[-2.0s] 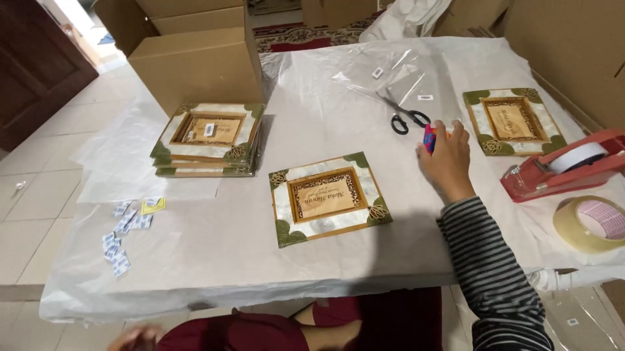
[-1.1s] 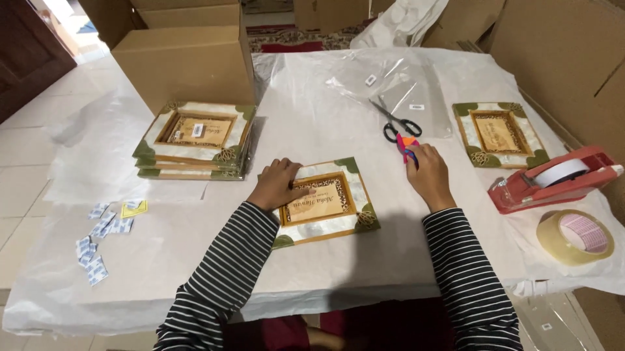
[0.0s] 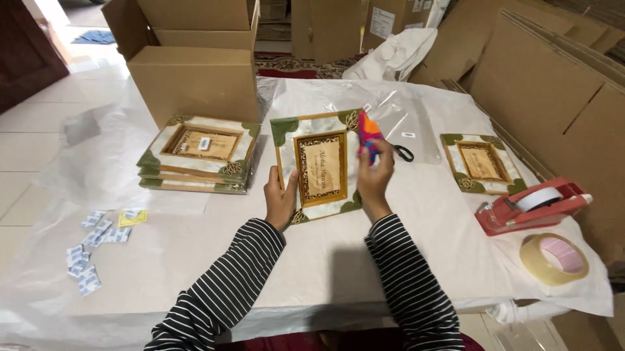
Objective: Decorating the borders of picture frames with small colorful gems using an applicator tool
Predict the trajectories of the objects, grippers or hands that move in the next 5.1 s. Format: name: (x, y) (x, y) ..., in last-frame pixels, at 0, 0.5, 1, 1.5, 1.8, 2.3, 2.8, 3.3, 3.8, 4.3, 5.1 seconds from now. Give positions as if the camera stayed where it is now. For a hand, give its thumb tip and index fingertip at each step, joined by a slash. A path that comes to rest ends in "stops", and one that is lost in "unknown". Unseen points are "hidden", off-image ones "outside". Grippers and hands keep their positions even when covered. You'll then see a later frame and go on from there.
green and white picture frame: (320, 168) (325, 168) (330, 165) (351, 172) (345, 168) (325, 164) (330, 167) (335, 180) (332, 186) stops
pink, orange and blue cloth: (368, 134) (356, 145) (375, 145) (357, 145) (350, 143) (356, 169) (372, 166) (378, 151) (324, 145) (361, 148) (317, 151)
left hand: (296, 171)/(291, 179) (301, 179)/(293, 178) (305, 183)/(297, 177) (331, 207)/(322, 198) (330, 197)/(308, 177) (312, 182)/(296, 154) (248, 173)/(308, 169) (251, 178)/(291, 171) (310, 190)/(303, 192) (313, 188)/(307, 190) (310, 188)/(302, 195)
right hand: (365, 147)/(371, 141) (347, 165)/(354, 145) (349, 168)/(367, 147) (372, 164)/(364, 148) (366, 161)/(355, 154) (333, 166)/(341, 160) (354, 162)/(364, 156) (353, 175)/(379, 151) (304, 190)/(322, 156) (341, 181)/(361, 152) (305, 191)/(318, 159)

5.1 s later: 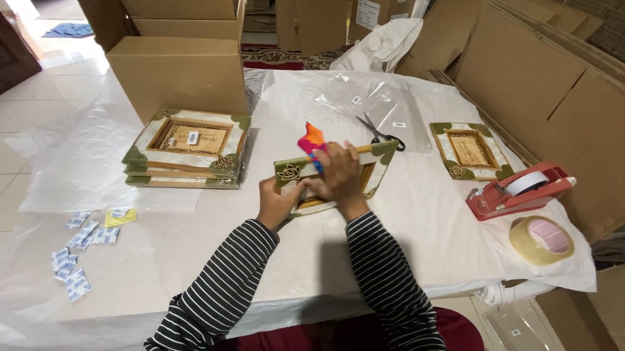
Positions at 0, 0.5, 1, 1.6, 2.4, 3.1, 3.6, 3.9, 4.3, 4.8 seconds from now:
pink, orange and blue cloth: (313, 142) (306, 144) (375, 130) (380, 136) (349, 138) (356, 162) (365, 164) (379, 171) (374, 154) (318, 158)
left hand: (307, 180)/(300, 187) (308, 182)/(302, 186) (307, 181)/(303, 184) (309, 183)/(303, 183) (312, 185)/(306, 180) (313, 183)/(308, 181) (314, 180)/(301, 161) (313, 180)/(296, 159) stops
right hand: (302, 183)/(314, 150) (292, 187)/(307, 154) (379, 155)/(382, 139) (383, 154)/(384, 139) (356, 167)/(358, 145) (375, 173)/(372, 157) (366, 162)/(370, 176) (367, 165)/(383, 171) (371, 155)/(373, 154) (318, 169)/(310, 161)

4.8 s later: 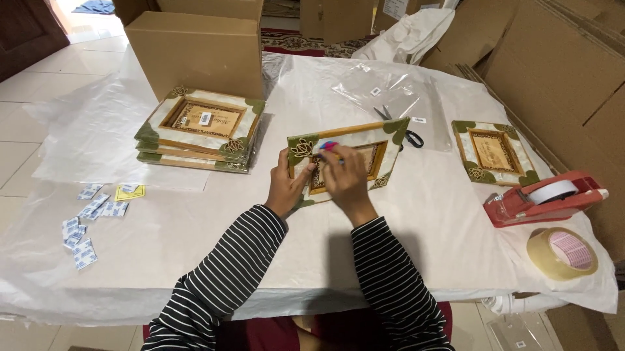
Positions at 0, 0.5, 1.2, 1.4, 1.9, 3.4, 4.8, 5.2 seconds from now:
pink, orange and blue cloth: (329, 148) (335, 144) (334, 145) (337, 146) (331, 150) (308, 164) (307, 192) (303, 173)
left hand: (313, 166)/(301, 148) (308, 164)/(301, 148) (308, 167)/(300, 151) (308, 164)/(299, 146) (312, 167)/(303, 148) (301, 178)/(299, 151) (298, 162)/(293, 146) (283, 169)/(289, 149)
right hand: (328, 160)/(320, 151) (335, 155)/(331, 146) (330, 158)/(332, 141) (339, 157)/(328, 146) (324, 161)/(321, 146) (308, 173)/(302, 174) (305, 199)/(303, 199) (303, 180)/(298, 180)

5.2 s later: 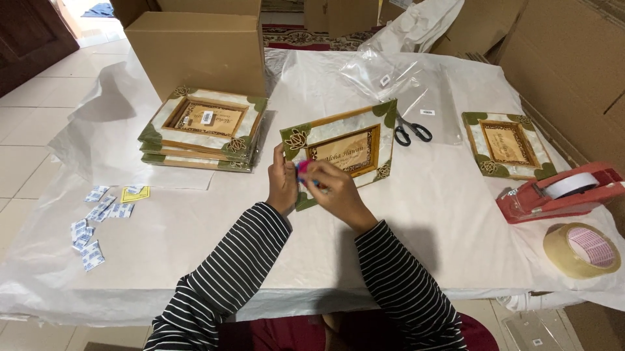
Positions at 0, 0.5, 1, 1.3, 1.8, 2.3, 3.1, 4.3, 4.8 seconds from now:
green and white picture frame: (341, 153) (346, 155) (347, 157) (347, 157) (343, 155) (317, 154) (319, 151) (323, 149) (331, 152)
pink, orange and blue cloth: (305, 172) (311, 164) (314, 163) (307, 170) (311, 195) (320, 178) (316, 186) (377, 164) (377, 163)
left hand: (285, 168)/(291, 148) (292, 177)/(298, 149) (297, 178)/(297, 145) (296, 171)/(293, 146) (306, 162)/(294, 139) (276, 146)/(266, 138) (280, 146)/(264, 140) (291, 146)/(272, 135) (298, 154)/(281, 134)
right hand: (305, 179)/(300, 179) (313, 176)/(305, 172) (312, 171)/(307, 163) (302, 180)/(300, 171) (299, 188)/(301, 189) (315, 184)/(315, 183) (313, 193)/(309, 191) (377, 159)/(376, 157) (375, 160)/(378, 160)

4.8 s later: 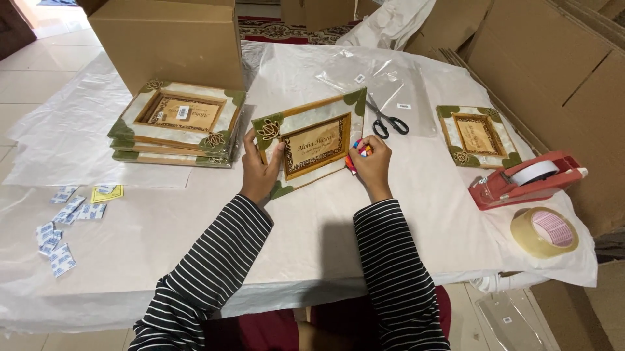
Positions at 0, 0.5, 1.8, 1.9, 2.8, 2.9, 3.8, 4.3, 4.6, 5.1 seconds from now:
pink, orange and blue cloth: (357, 154) (358, 136) (355, 123) (350, 125) (300, 163) (300, 166) (334, 138) (305, 175) (302, 178) (315, 147)
left hand: (281, 145)/(262, 125) (282, 151)/(265, 131) (290, 157)/(268, 136) (289, 157)/(267, 136) (288, 155)/(266, 134) (288, 154)/(264, 133) (296, 157)/(276, 134) stops
right hand: (356, 151)/(359, 151) (354, 140)/(355, 130) (348, 135)/(347, 124) (344, 137)/(342, 126) (292, 177)/(290, 168) (290, 180)/(293, 161) (332, 144)/(335, 136) (295, 176)/(294, 172) (296, 179)/(298, 176) (314, 147)/(311, 143)

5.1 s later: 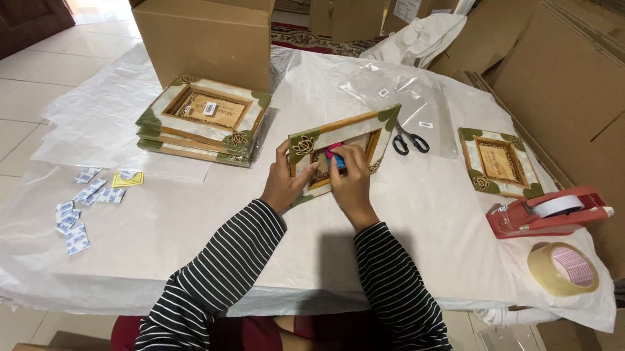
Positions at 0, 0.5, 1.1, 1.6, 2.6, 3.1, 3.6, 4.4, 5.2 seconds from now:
pink, orange and blue cloth: (335, 157) (326, 174) (352, 146) (351, 160) (350, 165) (366, 147) (344, 165) (331, 161) (328, 167)
left hand: (315, 167)/(296, 140) (315, 166)/(295, 140) (320, 168)/(300, 142) (315, 169)/(296, 144) (321, 170)/(303, 144) (325, 170)/(311, 149) stops
right hand: (334, 157)/(332, 153) (329, 181)/(328, 181) (357, 153)/(351, 153) (356, 168)/(351, 165) (352, 173)/(349, 170) (367, 154)/(366, 148) (344, 174)/(341, 172) (326, 169)/(322, 166) (324, 170)/(320, 168)

